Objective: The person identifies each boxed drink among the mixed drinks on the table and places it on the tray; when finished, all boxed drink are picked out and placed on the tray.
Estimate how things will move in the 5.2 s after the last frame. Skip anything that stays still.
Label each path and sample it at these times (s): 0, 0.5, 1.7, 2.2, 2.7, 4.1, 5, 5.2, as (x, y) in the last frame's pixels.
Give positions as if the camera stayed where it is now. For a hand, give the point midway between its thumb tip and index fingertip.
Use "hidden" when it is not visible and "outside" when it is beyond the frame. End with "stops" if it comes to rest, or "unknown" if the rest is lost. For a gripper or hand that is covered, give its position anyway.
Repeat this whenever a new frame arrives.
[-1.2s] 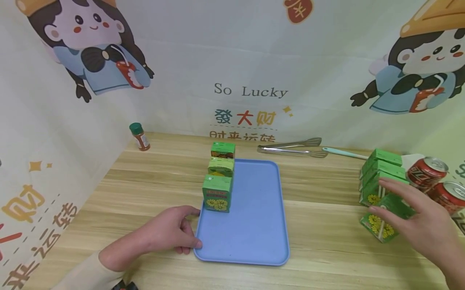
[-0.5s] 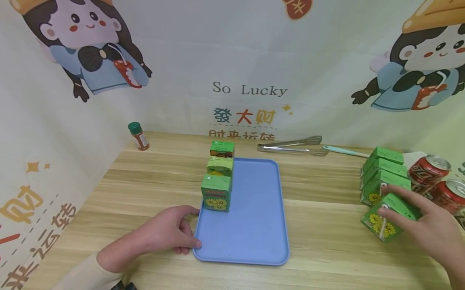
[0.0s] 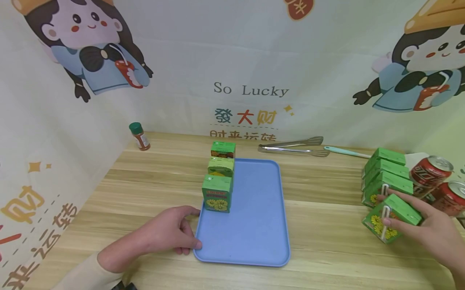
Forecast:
green chrysanthemum tea carton: (392, 217) (392, 219) (373, 216) (349, 211) (313, 187) (266, 161) stops
right hand: (372, 196) (370, 200) (351, 199) (327, 195) (294, 175) (250, 151) stops

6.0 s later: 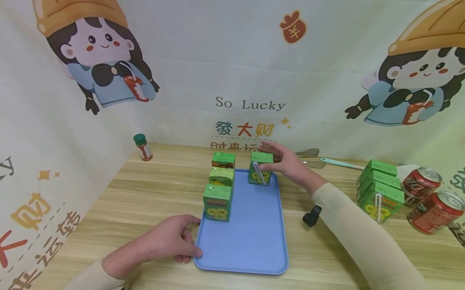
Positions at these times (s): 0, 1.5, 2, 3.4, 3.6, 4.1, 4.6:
right hand: (253, 153) (313, 180) (345, 181) (363, 187) (367, 188) (367, 189) (362, 188)

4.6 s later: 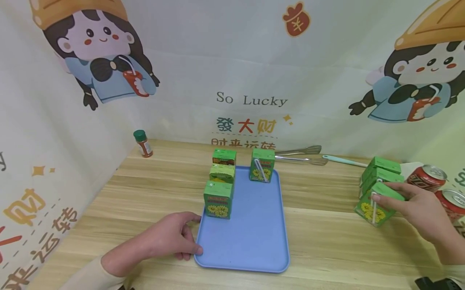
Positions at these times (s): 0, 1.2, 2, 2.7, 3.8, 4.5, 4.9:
green chrysanthemum tea carton: (379, 205) (375, 204) (361, 203) (316, 192) (265, 180) stops
right hand: (365, 186) (353, 188) (339, 188) (296, 179) (251, 170) stops

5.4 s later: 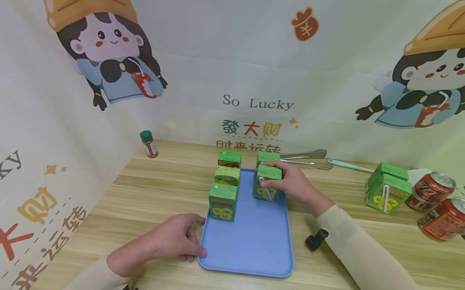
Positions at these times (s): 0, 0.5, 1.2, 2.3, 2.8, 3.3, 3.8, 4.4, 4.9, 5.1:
right hand: (254, 172) (254, 171) (257, 170) (268, 169) (303, 171) (342, 173) (365, 176) (367, 180) stops

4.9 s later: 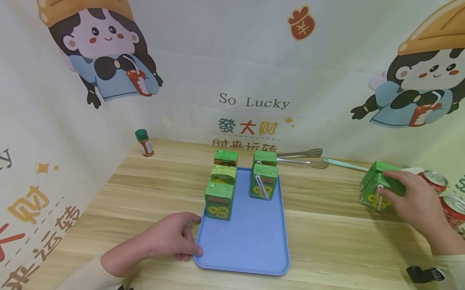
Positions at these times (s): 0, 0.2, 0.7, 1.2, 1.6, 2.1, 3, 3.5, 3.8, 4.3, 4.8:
green chrysanthemum tea carton: (382, 192) (382, 192) (381, 195) (381, 195) (382, 195) (381, 196) (382, 196) (382, 196) (381, 197) (376, 196) (358, 197)
right hand: (365, 179) (365, 179) (365, 178) (366, 179) (365, 181) (364, 181) (359, 180) (359, 179) (359, 180) (356, 181) (340, 182)

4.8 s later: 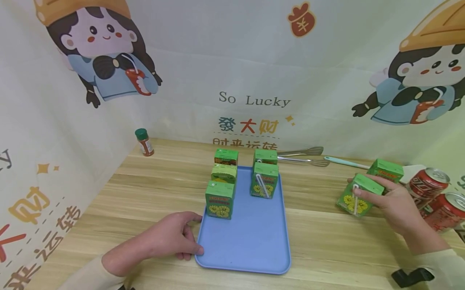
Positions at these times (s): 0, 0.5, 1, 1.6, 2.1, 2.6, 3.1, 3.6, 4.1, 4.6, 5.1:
green chrysanthemum tea carton: (360, 196) (341, 197) (317, 197) (296, 198) (278, 200) (266, 200) (263, 199) stops
right hand: (341, 180) (322, 183) (297, 183) (278, 186) (262, 189) (251, 189) (248, 189) (248, 187) (249, 187) (258, 185) (282, 178)

